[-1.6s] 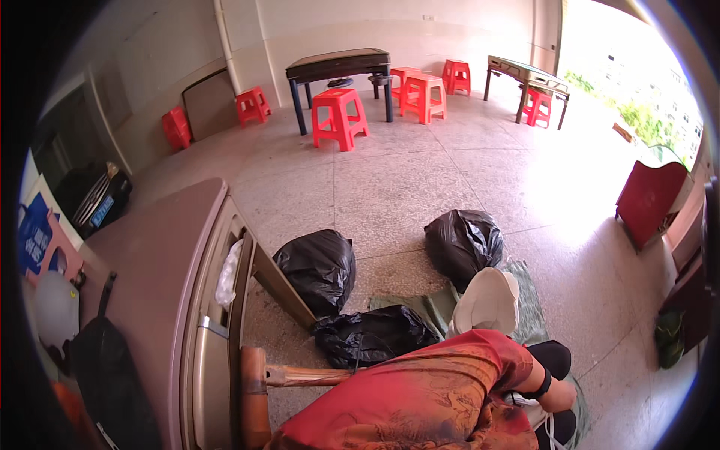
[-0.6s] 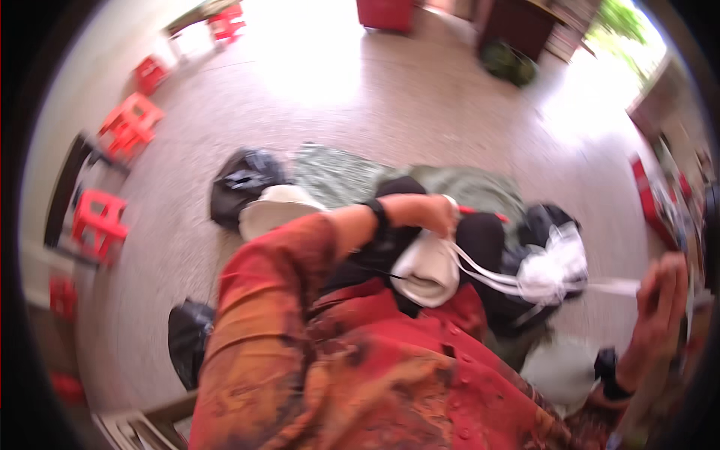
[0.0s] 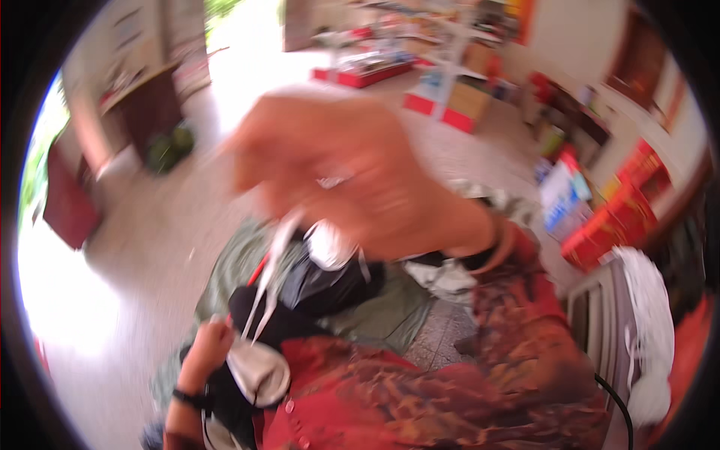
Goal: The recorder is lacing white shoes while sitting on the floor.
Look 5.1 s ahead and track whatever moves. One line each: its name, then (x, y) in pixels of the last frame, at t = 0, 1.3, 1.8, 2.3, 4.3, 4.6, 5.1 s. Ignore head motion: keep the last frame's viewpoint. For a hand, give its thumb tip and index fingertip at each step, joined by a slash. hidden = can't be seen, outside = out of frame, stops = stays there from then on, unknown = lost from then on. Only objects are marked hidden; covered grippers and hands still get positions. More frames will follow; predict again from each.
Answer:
white shoelace: (270, 270) (266, 281) (290, 256) (231, 328) (238, 353) stops
left hand: (230, 334)/(227, 339) (246, 330)/(238, 330) (210, 328)/(209, 337) (129, 369)/(143, 385) (227, 365)/(227, 364) (232, 363)/(231, 361) (241, 367)/(232, 363)
right hand: (247, 193)/(237, 175) (277, 154)/(284, 154) unknown

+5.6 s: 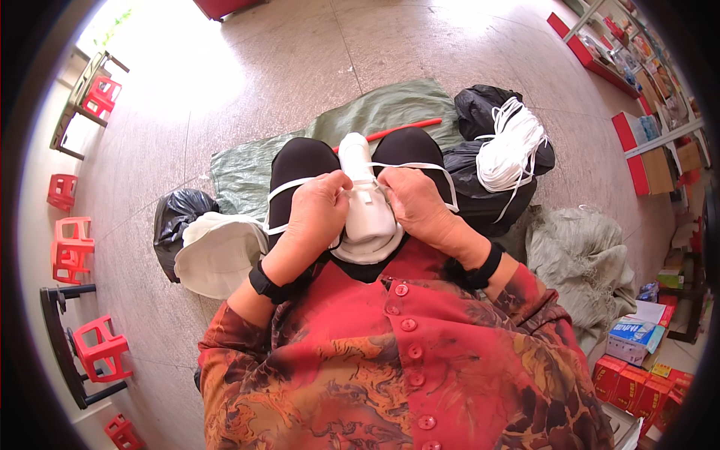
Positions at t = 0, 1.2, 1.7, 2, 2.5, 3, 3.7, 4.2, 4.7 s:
white shoe upper: (364, 202) (402, 219) (402, 219) (384, 204) (372, 206) (367, 192) (357, 208) stops
white shoelace: (367, 183) (351, 202) (418, 189) (411, 187) (407, 190) (386, 189) (394, 174) (376, 179) (364, 184)
left hand: (342, 195)/(345, 189) (294, 133)/(300, 104) (327, 177)/(331, 173) (349, 177)/(340, 184) (335, 176)/(335, 179) (360, 160)/(356, 166) (326, 157)/(321, 188) (167, 180)/(172, 192) (258, 187)/(266, 198)
right hand: (388, 191)/(383, 186) (331, 189)/(336, 180) (631, 171)/(611, 179) (599, 165)/(592, 200) (634, 179)/(624, 195) (348, 222)/(348, 208) (533, 51)/(535, 80) (563, 117)/(554, 107) (387, 197)/(391, 198)

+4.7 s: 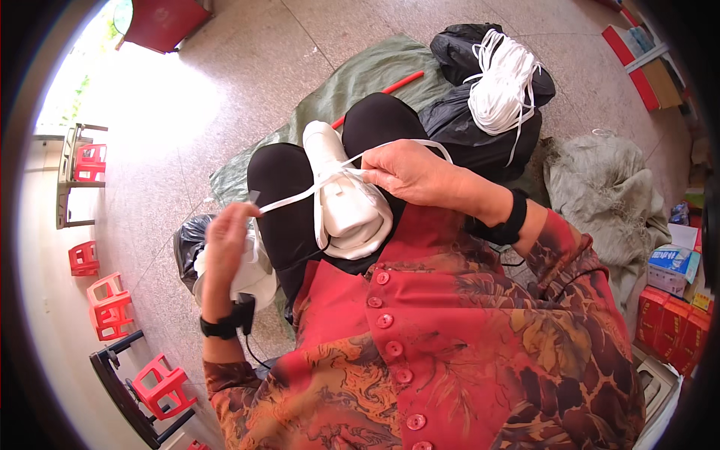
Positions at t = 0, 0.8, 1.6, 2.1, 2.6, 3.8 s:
white shoelace: (341, 171) (336, 172) (334, 176) (334, 179) (338, 176) (367, 177)
left hand: (241, 207)/(253, 214) (305, 196)/(305, 189) (303, 199)/(303, 199) (316, 199)/(316, 197) (313, 207)/(315, 193) (325, 191)/(321, 192)
right hand: (367, 178)/(372, 177) (368, 169)/(369, 167) (360, 174)/(361, 172) (361, 182)/(364, 171) (373, 182)/(373, 180) (397, 132)/(394, 139)

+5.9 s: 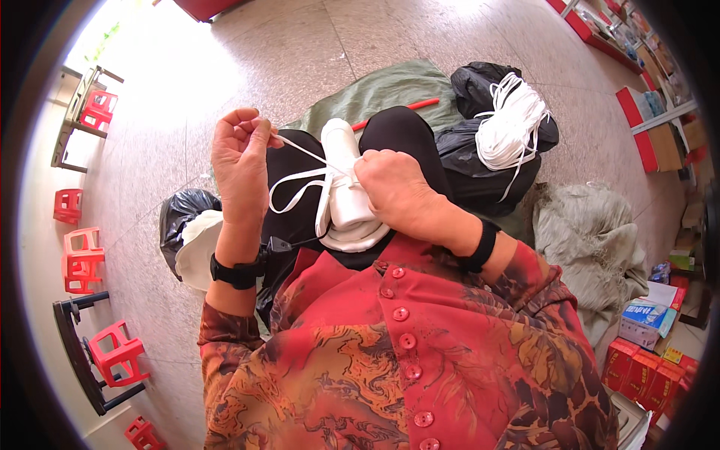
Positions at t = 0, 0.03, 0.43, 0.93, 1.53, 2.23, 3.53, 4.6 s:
white shoelace: (327, 172) (327, 172) (329, 174) (349, 175) (351, 179) (376, 181) (365, 180) (367, 177)
left hand: (265, 121)/(259, 112) (264, 122)/(258, 113) (294, 155)/(283, 144) (345, 194)/(338, 185) (232, 184)/(233, 196) (336, 180)/(334, 173) (348, 161)/(347, 159) (320, 140)/(339, 167)
right hand: (371, 186)/(367, 179) (373, 186)/(368, 179) (361, 182)/(359, 179) (363, 183)/(366, 180) (462, 136)/(456, 147) (551, 153)/(549, 151) (308, 227)/(318, 219) (298, 69)/(313, 90)

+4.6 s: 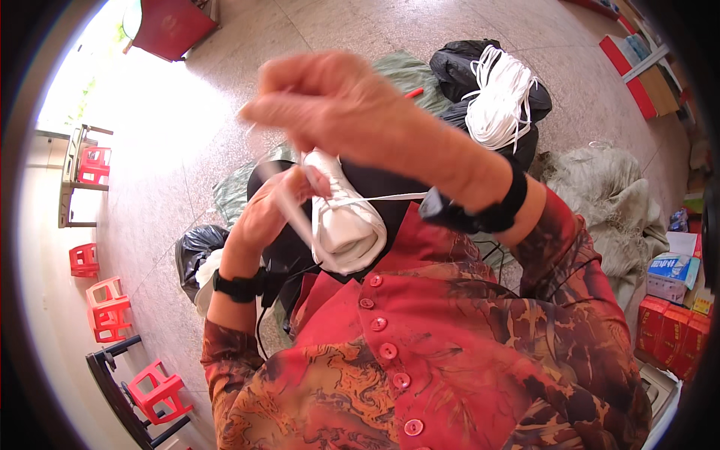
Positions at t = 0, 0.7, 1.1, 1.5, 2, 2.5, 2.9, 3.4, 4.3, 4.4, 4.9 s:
white shoelace: (347, 201) (323, 214) (336, 204) (339, 203) (340, 197) (341, 198) (340, 197) (332, 204) (337, 204) (338, 202) (340, 198)
left hand: (296, 172)/(324, 191) (234, 228)/(239, 236) (337, 236)/(329, 218) (334, 234)/(325, 214) (204, 251)/(208, 237) (190, 235)/(210, 231) (310, 223)/(315, 220) (309, 220)/(312, 213) (312, 218)/(314, 217) (320, 221)/(323, 217) (321, 230)/(321, 214)
right hand: (249, 115)/(269, 131) (353, 180)/(372, 194) (349, 202)/(360, 204) (373, 184)/(373, 183) (446, 97)/(434, 93) (424, 172)/(420, 177) (372, 200)/(368, 197) (364, 207)/(367, 205) (372, 204)/(367, 200) (374, 204)/(368, 198) (377, 202)/(372, 194)

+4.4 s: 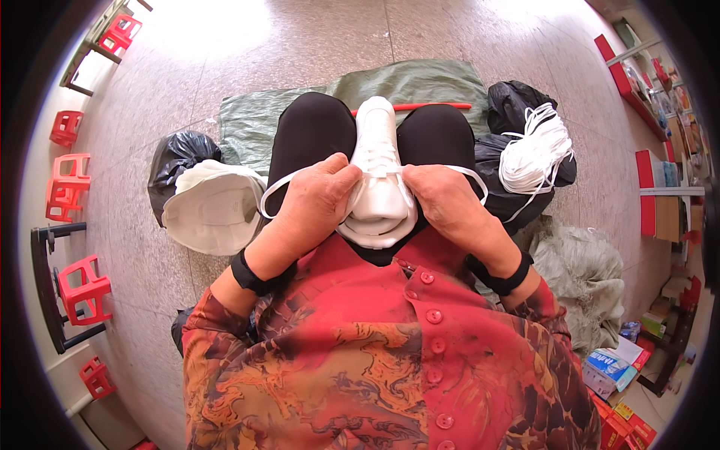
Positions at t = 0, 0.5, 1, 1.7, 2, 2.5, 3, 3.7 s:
white shoe upper: (378, 178) (376, 178) (380, 185) (443, 207) (392, 184) (406, 188) (406, 188) (395, 190)
white shoelace: (378, 171) (380, 168) (455, 176) (441, 189) (414, 183) (435, 184) (392, 182) (398, 199)
left hand: (351, 181)/(356, 179) (344, 191)/(353, 174) (370, 182)/(374, 180) (336, 157)/(325, 192) (364, 159)/(360, 165) (198, 89)/(199, 95) (291, 175)/(294, 169) (385, 171)/(398, 163)
right hand: (414, 190)/(410, 181) (413, 188)/(412, 179) (390, 213)/(392, 204) (512, 153)/(500, 203) (552, 193)/(537, 233) (606, 172)/(592, 178) (448, 184)/(451, 162) (409, 223)/(418, 221)

